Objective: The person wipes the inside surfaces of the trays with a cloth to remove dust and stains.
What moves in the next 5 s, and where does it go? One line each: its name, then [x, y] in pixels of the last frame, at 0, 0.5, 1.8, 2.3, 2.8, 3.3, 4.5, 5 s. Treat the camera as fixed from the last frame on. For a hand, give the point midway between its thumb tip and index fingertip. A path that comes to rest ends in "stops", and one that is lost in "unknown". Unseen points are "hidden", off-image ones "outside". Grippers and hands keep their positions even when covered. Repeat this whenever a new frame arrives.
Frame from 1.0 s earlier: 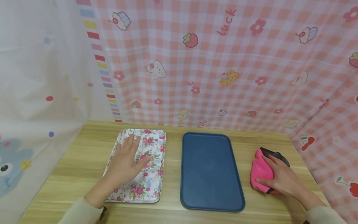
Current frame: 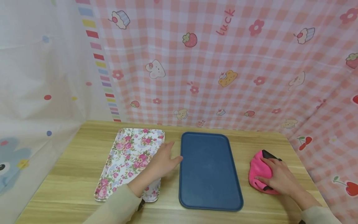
dark blue plastic tray: [209, 170] [209, 170] [212, 169] [211, 169] [215, 165] [217, 160] stops
pink cloth with black trim: [264, 172] [264, 172] [264, 172] [264, 175] [265, 176] [270, 159] [238, 136] [232, 133]
left hand: [177, 147] [183, 156] [188, 161] [190, 160] [191, 157] [191, 154] stops
right hand: [254, 165] [254, 166] [253, 168] [254, 170] [257, 168] [263, 150] [233, 127] [228, 124]

